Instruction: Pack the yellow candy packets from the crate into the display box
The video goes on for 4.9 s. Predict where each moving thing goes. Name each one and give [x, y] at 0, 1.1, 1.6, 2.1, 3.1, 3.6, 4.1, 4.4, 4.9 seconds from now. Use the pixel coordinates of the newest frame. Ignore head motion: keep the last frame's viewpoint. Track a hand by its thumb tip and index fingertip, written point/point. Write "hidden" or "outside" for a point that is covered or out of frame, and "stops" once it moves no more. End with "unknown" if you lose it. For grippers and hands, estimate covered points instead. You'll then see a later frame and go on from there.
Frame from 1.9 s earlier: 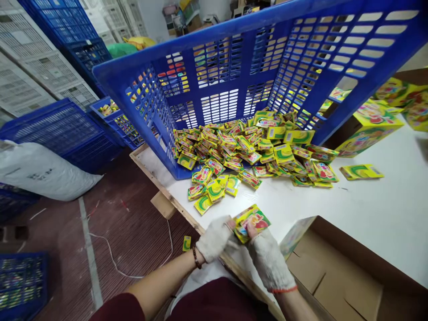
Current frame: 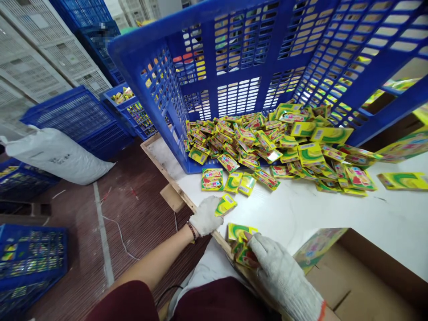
stack of yellow candy packets: [243, 245] [249, 265] [242, 246] [251, 247] [260, 247] outside [334, 311] [318, 302] [314, 291]
yellow candy packet: [225, 205] [246, 224] hidden hidden hidden hidden hidden hidden hidden
left hand: [223, 215]/[223, 205] [241, 234]/[243, 226] [208, 188]/[210, 180] [247, 224]/[246, 214] [258, 231]/[253, 214] [283, 225]/[291, 227] [322, 284]/[301, 249] [318, 288]/[301, 251] [238, 190]/[232, 177]
right hand: [264, 259]/[243, 240] [272, 272]/[246, 248] [257, 261]/[244, 230] [248, 259]/[271, 230] [253, 258]/[277, 234] outside/[383, 294] [336, 292]/[341, 318] [321, 286]/[320, 293] [316, 285]/[309, 277]

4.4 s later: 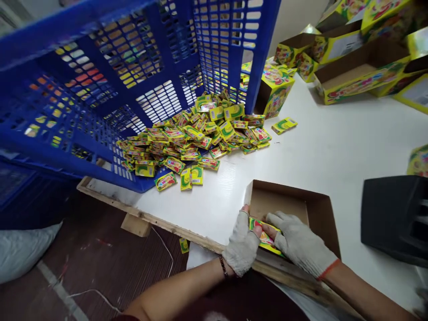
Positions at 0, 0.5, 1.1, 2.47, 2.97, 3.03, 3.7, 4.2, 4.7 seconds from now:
stack of yellow candy packets: [266, 236] [259, 231] [269, 231] stops
yellow candy packet: [186, 179] [186, 178] [247, 198] [304, 243] [290, 250] [291, 249] [303, 248] stops
stack of yellow candy packets: hidden hidden hidden hidden hidden hidden [227, 179] [233, 164] [216, 174]
left hand: [259, 228]/[246, 207] [191, 185]/[183, 176] [235, 198]/[245, 200] [271, 245]/[275, 219] [281, 257]/[277, 223] [283, 258]/[277, 218] [215, 181]/[226, 182] [210, 174]/[214, 172] [206, 173]/[213, 169]
right hand: [262, 224]/[266, 229] [256, 226]/[254, 223] [281, 210]/[273, 190] [280, 223]/[288, 224] [297, 252]/[283, 237] [299, 252]/[284, 238] [230, 182]/[235, 186] [227, 160]/[241, 160] [213, 170]/[210, 170]

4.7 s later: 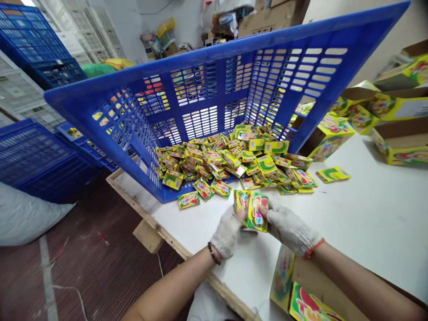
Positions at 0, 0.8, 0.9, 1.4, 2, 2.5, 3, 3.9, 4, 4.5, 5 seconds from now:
stack of yellow candy packets: [253, 210] [230, 230] [224, 225] [226, 226] [222, 230] [229, 221] [255, 214] [311, 271] [309, 274] [296, 271] [309, 279]
yellow candy packet: [189, 200] [193, 207] [193, 208] hidden hidden hidden hidden hidden hidden hidden hidden
right hand: [253, 206]/[245, 203] [231, 233]/[230, 227] [219, 227]/[221, 222] [237, 231]/[223, 220] [231, 242]/[219, 225] [232, 233]/[226, 198] [256, 232]/[254, 196] [308, 260]/[309, 270] [308, 261]/[313, 273] [312, 260]/[307, 263] [320, 270]/[309, 280]

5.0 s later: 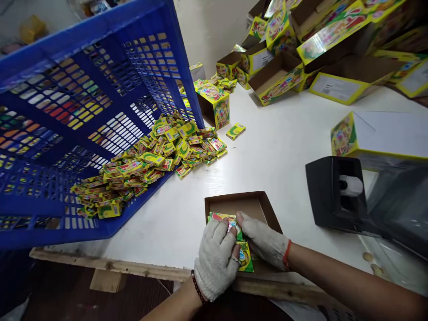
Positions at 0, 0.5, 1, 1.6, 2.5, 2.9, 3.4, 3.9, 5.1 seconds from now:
yellow candy packet: hidden [214, 146] [241, 167] [245, 172] [257, 232] [262, 231] stops
left hand: [235, 243]/[238, 229] [234, 249]/[237, 231] [230, 246]/[235, 230] [232, 245]/[237, 232] [233, 252]/[234, 234] [240, 279]/[241, 256] [247, 297]/[239, 260] [235, 250]/[233, 250] [192, 174]/[187, 175]
right hand: [228, 214]/[228, 225] [206, 159]/[205, 154] [250, 172]/[245, 170] [260, 184]/[252, 172] [245, 223]/[247, 223] [214, 226]/[219, 233] [206, 195]/[211, 202] [208, 152]/[210, 153] [230, 165]/[228, 159]

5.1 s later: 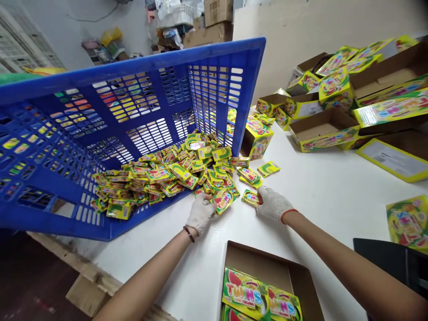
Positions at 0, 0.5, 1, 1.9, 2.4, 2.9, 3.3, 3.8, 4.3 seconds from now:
stack of yellow candy packets: [251, 199] [237, 206] [237, 212] [250, 221] [242, 217] [238, 223] [239, 222] [230, 217] [237, 220]
yellow candy packet: hidden hidden hidden [212, 186] [215, 185] [216, 187] [224, 194] hidden hidden
left hand: [218, 202]/[211, 200] [232, 214]/[233, 207] [214, 176]/[216, 175] [230, 201]/[228, 203] [213, 191]/[216, 192] [213, 184]/[215, 183] [222, 197]/[224, 195] [220, 201]/[225, 202] [225, 205]/[228, 207]
right hand: [259, 205]/[257, 197] [243, 211]/[239, 193] [239, 217]/[243, 214] [248, 227]/[248, 217] [245, 224]/[240, 209] [247, 232]/[232, 206] [246, 234]/[235, 208] [233, 231]/[226, 203] [240, 232]/[235, 201]

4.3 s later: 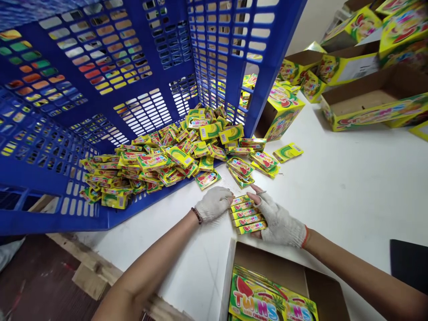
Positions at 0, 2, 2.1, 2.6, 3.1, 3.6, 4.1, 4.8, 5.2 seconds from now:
stack of yellow candy packets: [247, 215] outside outside [273, 307] [255, 291] [251, 274] [255, 281] [253, 276] [253, 276]
yellow candy packet: [241, 177] [241, 177] [241, 177] [241, 177] [241, 177] [241, 177] [241, 177] [241, 177] [254, 199]
left hand: [233, 197]/[236, 199] [289, 319]/[275, 296] outside/[273, 294] outside outside outside/[260, 303] outside/[270, 315] outside/[271, 293] outside/[270, 296]
right hand: [249, 228]/[246, 194] outside/[295, 275] outside/[286, 290] outside/[254, 271] [251, 302]/[245, 284] [258, 282]/[253, 258] [270, 281]/[251, 260] [260, 209]/[263, 207] [266, 213]/[266, 202]

